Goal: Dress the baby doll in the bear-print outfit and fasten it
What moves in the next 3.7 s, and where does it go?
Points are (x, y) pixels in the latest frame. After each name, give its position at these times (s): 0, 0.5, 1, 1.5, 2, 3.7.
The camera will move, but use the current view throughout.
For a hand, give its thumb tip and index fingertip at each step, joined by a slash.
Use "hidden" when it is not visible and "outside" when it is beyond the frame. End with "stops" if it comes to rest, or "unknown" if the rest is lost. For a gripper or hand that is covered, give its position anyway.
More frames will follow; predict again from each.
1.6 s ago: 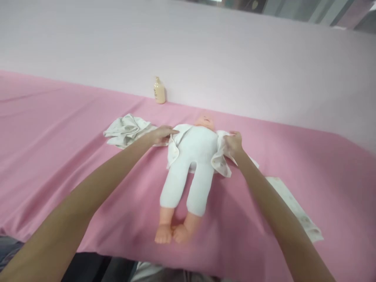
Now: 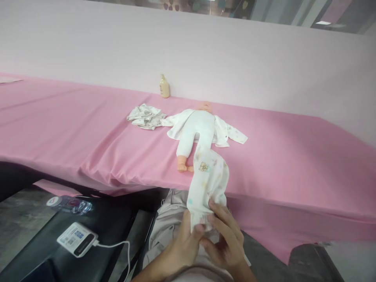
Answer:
bear-print baby pants: (208, 188) (213, 211) (210, 172) (208, 167) (209, 166) (211, 154)
left hand: (202, 226)/(207, 205) (185, 194)/(200, 188) (198, 121)/(204, 122) (198, 117)/(199, 124) (205, 125)/(206, 128) (202, 130)/(206, 128)
right hand: (207, 236)/(211, 217) (242, 210)/(242, 210) (202, 122)/(198, 115) (199, 133)/(202, 130) (203, 137)/(203, 132) (211, 128)/(210, 131)

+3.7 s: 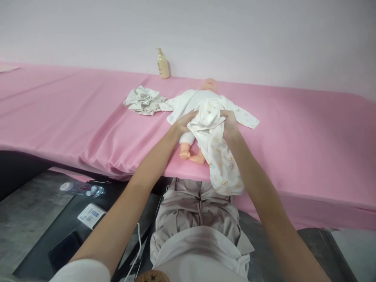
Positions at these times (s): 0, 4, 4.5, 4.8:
baby doll with white body: (203, 105) (196, 111) (199, 108) (201, 113)
bear-print baby pants: (214, 141) (201, 137) (194, 141) (197, 141)
right hand: (215, 110)/(213, 115) (183, 94)/(171, 86) (180, 123)/(173, 88) (182, 149)/(164, 140)

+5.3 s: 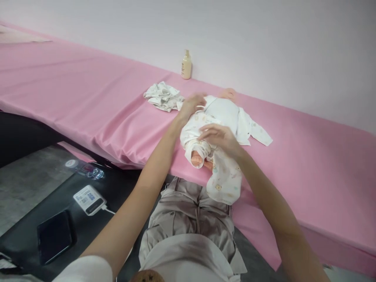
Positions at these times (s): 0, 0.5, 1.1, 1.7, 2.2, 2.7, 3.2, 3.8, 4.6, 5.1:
bear-print baby pants: (211, 150) (216, 153) (218, 149) (217, 150) (214, 149) (212, 144) (214, 140) (212, 140) stops
left hand: (203, 96)/(207, 98) (223, 123)/(219, 123) (228, 129)/(221, 128) (231, 122)/(219, 131) (227, 123)/(226, 127) (224, 125)/(224, 126) (223, 127)/(226, 124) (225, 124)/(226, 124) (223, 132)/(226, 127) (222, 131)/(225, 125)
right hand: (208, 141)/(201, 133) (220, 129)/(219, 123) (226, 122)/(229, 124) (225, 123)/(226, 124) (226, 123)/(224, 124) (225, 127)/(221, 125) (221, 133)/(220, 125) (227, 127)/(223, 124) (222, 130)/(223, 125) (226, 128)/(223, 127)

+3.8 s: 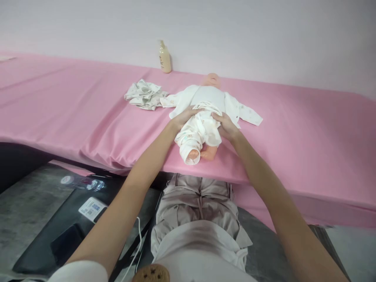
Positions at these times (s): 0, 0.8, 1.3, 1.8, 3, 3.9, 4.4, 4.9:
bear-print baby pants: (199, 130) (198, 129) (197, 129) (196, 131) (196, 131) (197, 129) (195, 129) (204, 141)
left hand: (208, 111)/(209, 111) (206, 120)/(211, 114) (207, 119)/(210, 112) (206, 127)/(212, 115) (207, 122)/(211, 116) (203, 112)/(204, 116) (202, 114)/(202, 117) (217, 139)/(209, 136)
right hand: (209, 114)/(206, 111) (206, 117)/(207, 113) (209, 115)/(207, 115) (209, 118)/(207, 114) (213, 118)/(219, 120) (215, 125)/(214, 111) (214, 123)/(219, 110) (214, 115)/(219, 106)

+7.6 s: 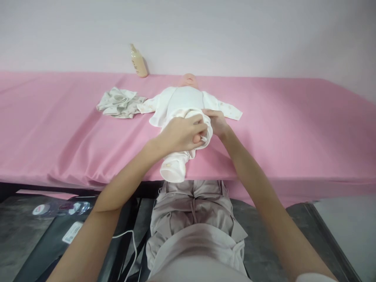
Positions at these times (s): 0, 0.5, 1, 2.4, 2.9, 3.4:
left hand: (201, 137)/(200, 134) (200, 155)/(201, 163) (200, 118)/(200, 122) (174, 115)/(172, 119) (174, 108)/(172, 115) (172, 104)/(171, 106)
right hand: (201, 109)/(200, 118) (199, 111)/(207, 118) (199, 129)/(196, 128) (200, 115)/(205, 118) (202, 107)/(207, 116) (202, 108)/(209, 114)

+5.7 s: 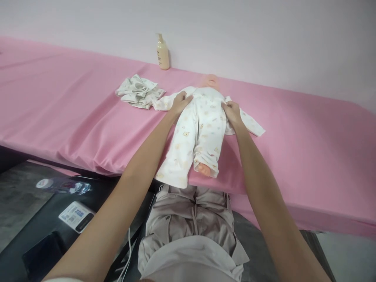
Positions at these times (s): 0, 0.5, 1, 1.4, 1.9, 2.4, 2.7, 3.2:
bear-print baby shirt: (230, 112) (230, 112) (230, 112) (226, 110) (226, 104) (226, 97) (226, 102) (212, 92)
left hand: (193, 97)/(185, 100) (191, 94)/(192, 102) (188, 89)/(188, 95) (186, 98)/(182, 99) (183, 92)/(180, 93) (201, 85)/(201, 84) (202, 95)/(207, 91) (202, 91)/(207, 84)
right hand: (221, 104)/(226, 109) (225, 102)/(219, 109) (225, 102)/(215, 111) (222, 104)/(225, 108) (226, 98)/(230, 100) (232, 93)/(231, 96) (231, 102)/(232, 105) (201, 78)/(200, 79)

